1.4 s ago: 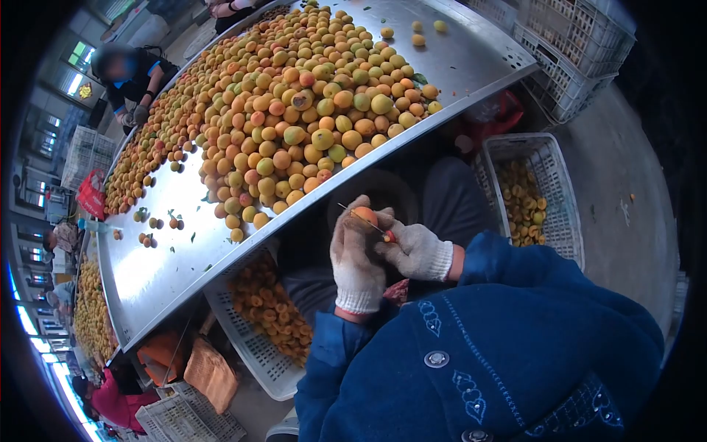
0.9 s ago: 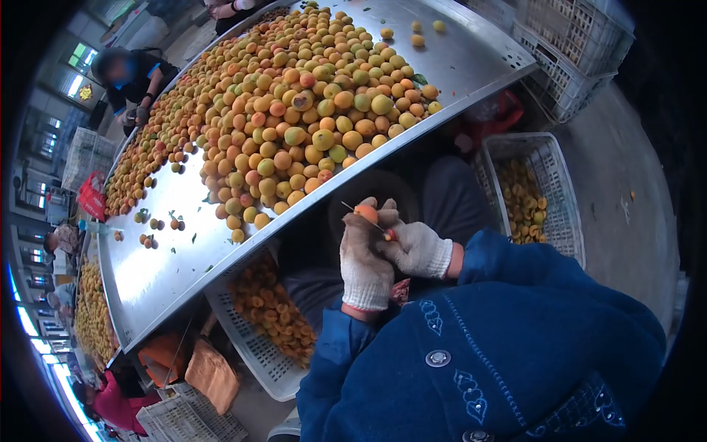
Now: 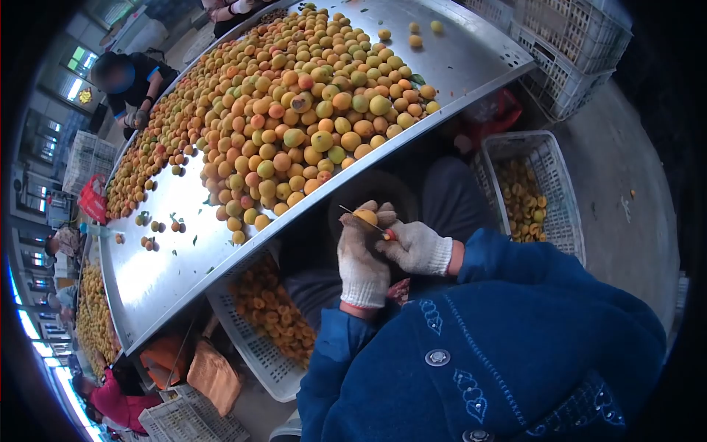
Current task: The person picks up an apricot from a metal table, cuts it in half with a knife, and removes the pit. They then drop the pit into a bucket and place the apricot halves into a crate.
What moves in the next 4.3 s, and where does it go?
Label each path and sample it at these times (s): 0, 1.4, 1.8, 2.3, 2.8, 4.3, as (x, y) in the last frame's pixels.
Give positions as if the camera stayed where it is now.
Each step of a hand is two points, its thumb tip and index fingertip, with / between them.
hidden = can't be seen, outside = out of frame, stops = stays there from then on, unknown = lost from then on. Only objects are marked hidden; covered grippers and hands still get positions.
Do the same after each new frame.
red-handled paring knife: (376, 228) (375, 241) (376, 244) (372, 244) (373, 246) (375, 236)
orange apricot with red blush: (366, 219) (364, 236) (362, 239) (360, 240) (358, 241) (367, 233)
left hand: (344, 218)/(369, 204) (360, 234)/(362, 217) (361, 239)/(361, 221) (356, 240)/(364, 225) (361, 241)/(358, 223) (352, 233)/(370, 216)
right hand: (378, 247)/(380, 236) (381, 259)/(387, 247) (379, 260)/(385, 250) (375, 262)/(381, 251) (376, 263)/(381, 251) (377, 256)/(381, 244)

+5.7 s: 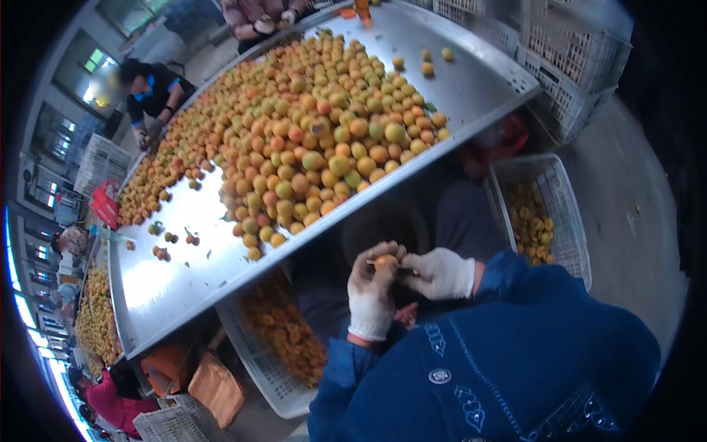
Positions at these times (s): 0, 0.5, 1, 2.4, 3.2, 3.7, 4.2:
red-handled paring knife: (400, 267) (391, 267) (391, 275) (403, 282) (398, 282) (398, 273) (384, 267)
orange apricot with red blush: (386, 263) (387, 263) (380, 269) (391, 277) (391, 279) (392, 271) (378, 268)
left hand: (389, 261)/(385, 246) (374, 259)/(399, 252) (390, 268)/(386, 254) (403, 283)/(391, 259) (402, 283)/(398, 267) (401, 276)/(393, 259) (383, 267)/(380, 254)
right hand: (403, 282)/(401, 266) (395, 285)/(393, 273) (402, 288)/(404, 275) (407, 294)/(405, 280) (405, 297)/(397, 290) (407, 290)/(401, 269) (387, 282)/(388, 265)

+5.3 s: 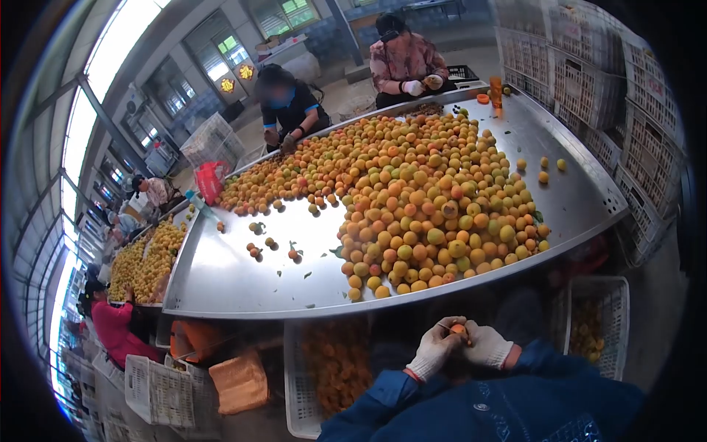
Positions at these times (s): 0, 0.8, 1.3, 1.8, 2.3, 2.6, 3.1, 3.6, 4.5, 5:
red-handled paring knife: (458, 335) (461, 327) (462, 336) (463, 337) (461, 341) (462, 341) (465, 341) (469, 344) (472, 341) (491, 316)
left hand: (461, 336)/(463, 321) (460, 329)/(461, 312) (438, 322)/(464, 321) (441, 323)/(466, 325) (447, 325)/(469, 325) (461, 330)/(468, 328) (465, 336)/(468, 332) (468, 345)/(471, 336) (464, 342)/(471, 324) (471, 341)/(471, 326)
right hand: (454, 346)/(465, 329) (458, 338)/(462, 322) (458, 346)/(464, 328) (460, 347)/(463, 325) (462, 350)/(465, 328) (457, 350)/(461, 335) (456, 361)/(454, 344) (455, 366)/(454, 346) (467, 356)/(465, 330) (477, 331)/(473, 326)

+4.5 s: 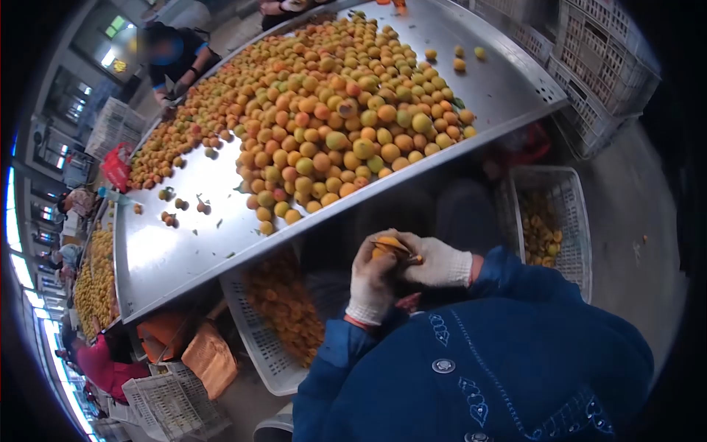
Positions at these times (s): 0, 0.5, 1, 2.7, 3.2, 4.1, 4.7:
red-handled paring knife: (403, 253) (417, 220) (410, 257) (452, 190) (445, 188) (441, 218) (396, 232)
orange apricot with red blush: (386, 248) (392, 249) (386, 254) (415, 269) (421, 272) hidden hidden
left hand: (391, 258)/(394, 233) (398, 256)/(395, 236) (376, 248)/(384, 233) (424, 274)/(418, 259) (430, 277)/(423, 262) (434, 271)/(428, 262) (389, 245)/(408, 244)
right hand: (401, 273)/(391, 241) (403, 242)/(398, 236) (399, 270)/(395, 251) (426, 194)/(422, 192) (422, 204)/(417, 200) (425, 194)/(422, 202) (403, 262)/(393, 248)

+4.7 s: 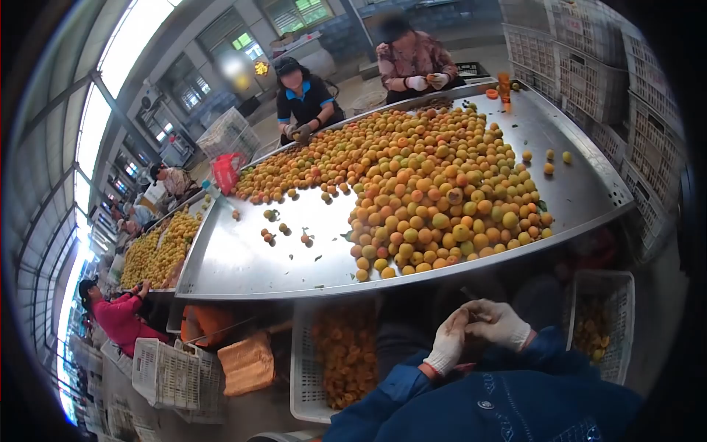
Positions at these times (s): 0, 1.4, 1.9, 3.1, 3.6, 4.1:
red-handled paring knife: (473, 298) (460, 217) (513, 302) (477, 175) (478, 247) (481, 283)
orange apricot with red blush: hidden (418, 333) (350, 339) hidden hidden hidden
left hand: (464, 308)/(478, 312) (414, 311)/(419, 308) (337, 328)/(339, 321) (415, 230)/(416, 221) (424, 239)/(427, 228) (426, 279)/(451, 279)
right hand: (471, 322)/(467, 311) (445, 206)/(453, 219) (506, 298)/(503, 310) (483, 156)/(461, 183) (477, 247)/(469, 262) (482, 287)/(473, 300)

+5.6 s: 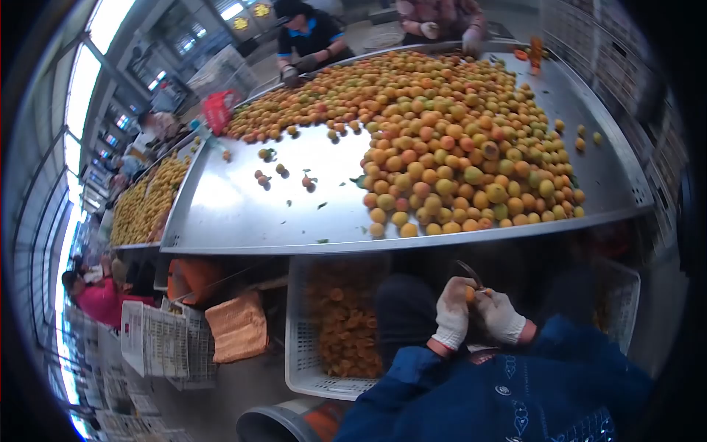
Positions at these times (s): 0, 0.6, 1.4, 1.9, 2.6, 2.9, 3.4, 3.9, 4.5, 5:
red-handled paring knife: (477, 281) (448, 270) (474, 292) (480, 298) (486, 292) (493, 292) (488, 297) (489, 295) (487, 290) (491, 300)
orange apricot: (470, 294) (405, 269) (454, 276) (477, 282) (481, 279) (483, 282) (481, 289) (485, 286) (484, 288) (494, 292)
left hand: (463, 284)/(472, 287) (388, 267)/(404, 255) (445, 284)/(453, 251) (473, 289)/(484, 261) (472, 278)/(485, 260) (467, 272)/(489, 263) (468, 278)/(486, 271) (472, 278)/(489, 274) (480, 282)/(490, 283) (490, 287)/(493, 275)
right hand: (476, 297)/(470, 299) (446, 275)/(446, 298) (476, 313)/(484, 311) (478, 317)/(481, 311) (482, 310)/(484, 300) (485, 306)/(484, 293) (481, 312)/(482, 302) (486, 312)/(488, 308) (490, 312)/(484, 309) (491, 318)/(496, 314)

